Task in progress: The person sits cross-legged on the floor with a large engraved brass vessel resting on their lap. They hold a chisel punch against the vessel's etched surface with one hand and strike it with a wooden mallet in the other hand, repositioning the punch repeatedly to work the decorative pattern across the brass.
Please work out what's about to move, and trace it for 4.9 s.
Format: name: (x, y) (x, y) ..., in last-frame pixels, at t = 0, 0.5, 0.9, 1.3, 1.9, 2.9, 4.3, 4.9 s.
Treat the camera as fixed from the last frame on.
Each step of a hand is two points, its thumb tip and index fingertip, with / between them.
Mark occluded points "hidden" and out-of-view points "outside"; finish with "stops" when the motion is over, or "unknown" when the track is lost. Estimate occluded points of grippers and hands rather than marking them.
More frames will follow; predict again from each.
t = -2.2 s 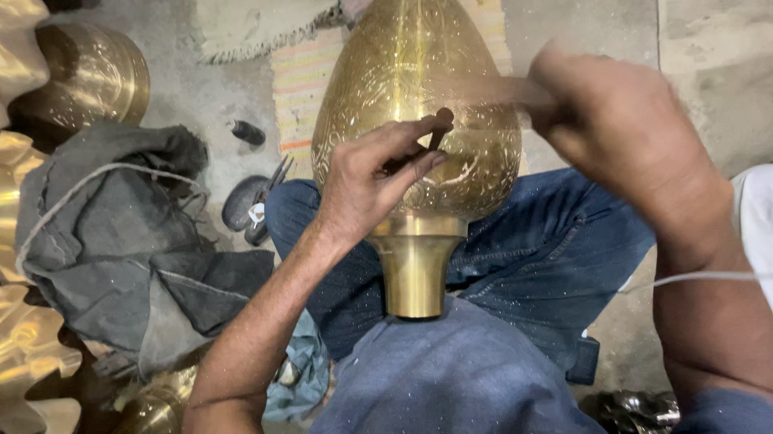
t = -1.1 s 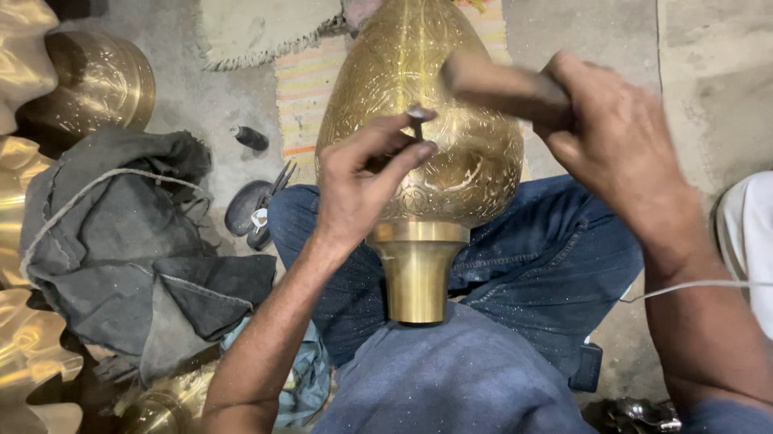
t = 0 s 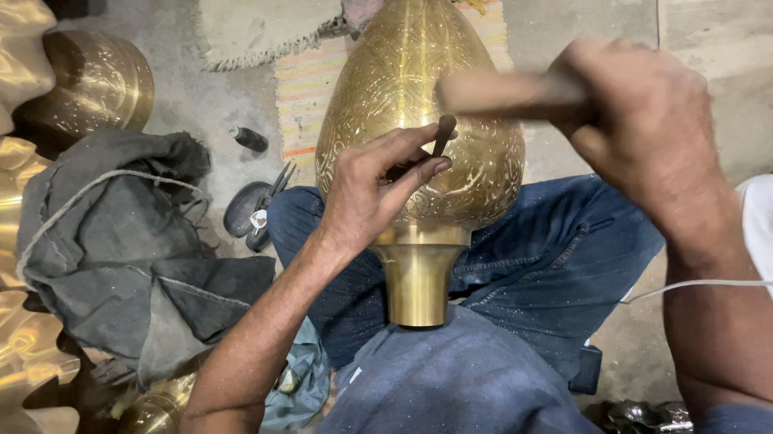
wooden mallet stick: (541, 96) (538, 103) (570, 74) (547, 82) (528, 119) (532, 116) (572, 71) (539, 111)
right hand: (554, 103)/(573, 74) (547, 126)/(561, 86) (546, 108)/(559, 80) (568, 119)/(562, 92) (550, 133)/(566, 104) (561, 134)/(575, 106) (547, 123)/(576, 103) (562, 127)/(571, 96)

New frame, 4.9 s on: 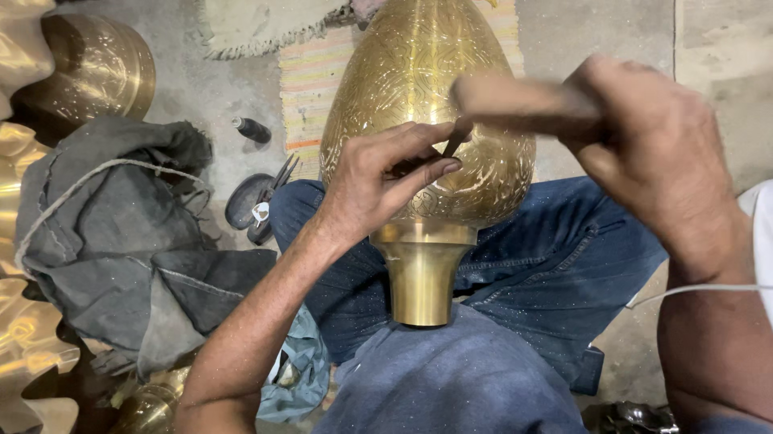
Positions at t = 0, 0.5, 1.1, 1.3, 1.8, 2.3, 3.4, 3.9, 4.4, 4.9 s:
wooden mallet stick: (553, 108) (568, 78) (545, 114) (545, 113) (544, 112) (547, 105) (565, 95) (579, 80) (602, 69) (581, 84)
right hand: (576, 126)/(588, 94) (577, 105)/(590, 73) (576, 128)/(592, 103) (569, 132)/(586, 103) (570, 130)/(589, 106) (567, 137)/(586, 111) (571, 123)/(584, 84) (573, 107)/(577, 74) (567, 116)/(602, 74) (571, 138)/(569, 107)

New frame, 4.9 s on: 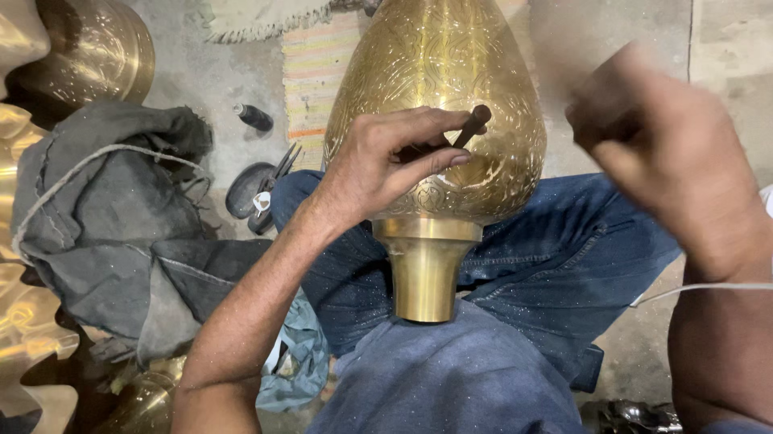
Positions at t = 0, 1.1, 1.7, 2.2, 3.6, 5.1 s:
metal chisel punch: (470, 129) (438, 114) (445, 114) (450, 110) (448, 125) (453, 128)
wooden mallet stick: (598, 78) (578, 89) (563, 90) (558, 23) (546, 59) (548, 80)
left hand: (456, 158)/(466, 123) (440, 136)/(447, 106) (454, 147)/(444, 111) (454, 149)/(445, 109) (453, 147)/(440, 131) (457, 156)/(449, 135)
right hand: (584, 135)/(584, 102) (589, 117)/(604, 84) (570, 107)/(574, 69) (571, 55)/(587, 2) (573, 70)/(585, 37) (585, 105)/(586, 60)

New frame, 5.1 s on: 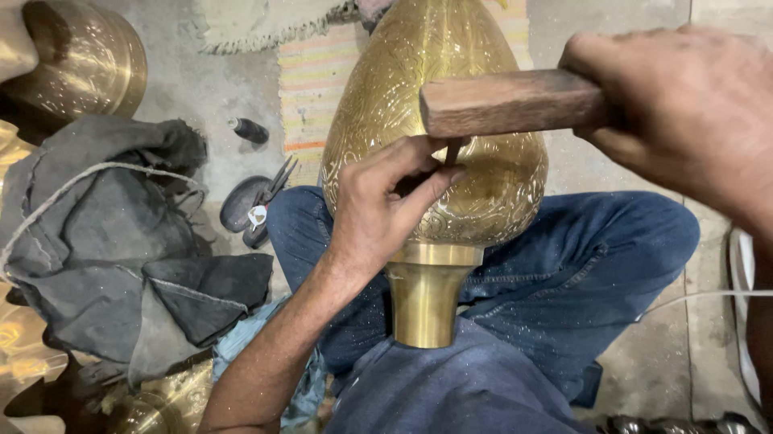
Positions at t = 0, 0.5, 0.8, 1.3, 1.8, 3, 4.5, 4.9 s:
metal chisel punch: (453, 149) (452, 146) (454, 137) (453, 138) (455, 147) (449, 149) (446, 134) (445, 143)
wooden mallet stick: (550, 101) (548, 89) (559, 59) (561, 67) (565, 69) (544, 99) (602, 42) (550, 102)
left hand: (456, 178)/(448, 156) (454, 174)/(450, 142) (452, 173)/(445, 135) (452, 176)/(446, 138) (449, 182)/(445, 147) (450, 178)/(448, 149) (451, 169)/(442, 127) (448, 172)/(442, 134)
right hand: (587, 127)/(588, 84) (574, 103)/(594, 71) (574, 108)/(575, 81) (565, 109)/(581, 66) (560, 104)/(572, 74) (598, 112)/(610, 84) (577, 89)/(599, 56) (588, 129)/(605, 89)

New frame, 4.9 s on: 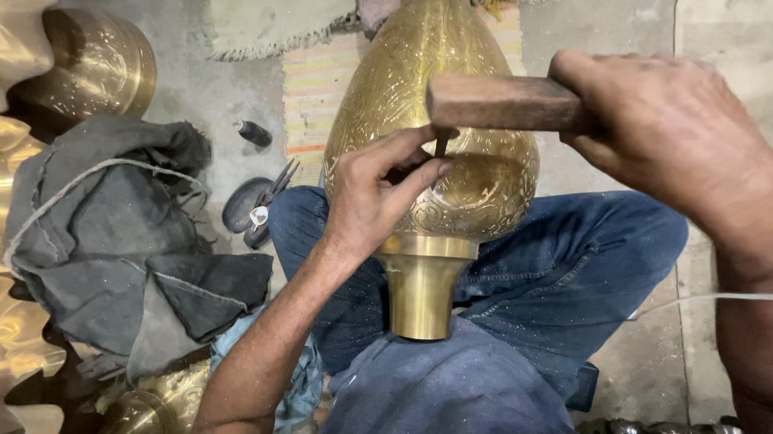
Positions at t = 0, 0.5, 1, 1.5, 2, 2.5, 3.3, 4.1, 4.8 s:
metal chisel punch: (442, 142) (442, 143) (445, 137) (449, 139) (428, 127) (438, 130) (443, 128) (440, 137) (461, 141)
wooden mallet stick: (541, 105) (541, 103) (629, 56) (615, 62) (564, 76) (540, 46) (586, 23) (549, 122) (669, 60)
left hand: (444, 169)/(439, 133) (447, 167)/(437, 130) (445, 170)/(438, 132) (446, 169)/(444, 127) (441, 157)/(430, 125) (444, 162)/(434, 127) (451, 162)/(439, 124) (442, 164)/(436, 129) (449, 174)/(457, 142)
right hand: (578, 130)/(592, 92) (576, 118)/(589, 86) (570, 88)/(590, 78) (567, 113)/(587, 73) (566, 76)/(576, 73) (558, 75)/(566, 31) (546, 74)/(570, 45) (562, 129)/(576, 116) (584, 96)/(612, 76)

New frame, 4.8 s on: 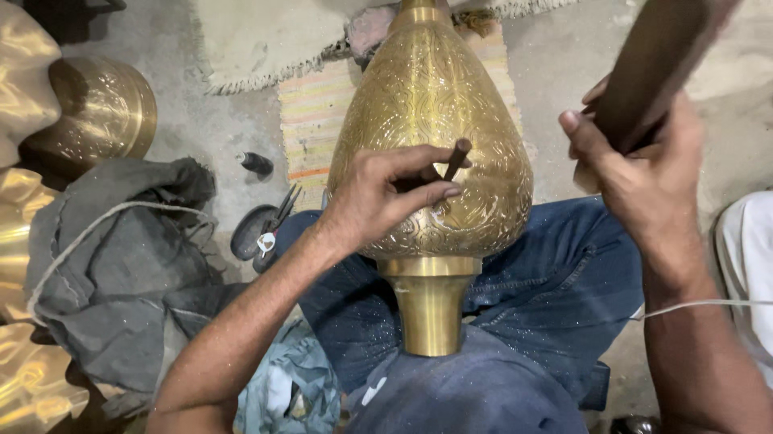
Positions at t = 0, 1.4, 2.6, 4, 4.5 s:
wooden mallet stick: (646, 78) (581, 130) (543, 143) (595, 103) (621, 96)
right hand: (569, 115)/(595, 94) (568, 147)/(570, 129) (566, 163)/(572, 136) (557, 135)/(588, 108) (565, 133)/(586, 117)

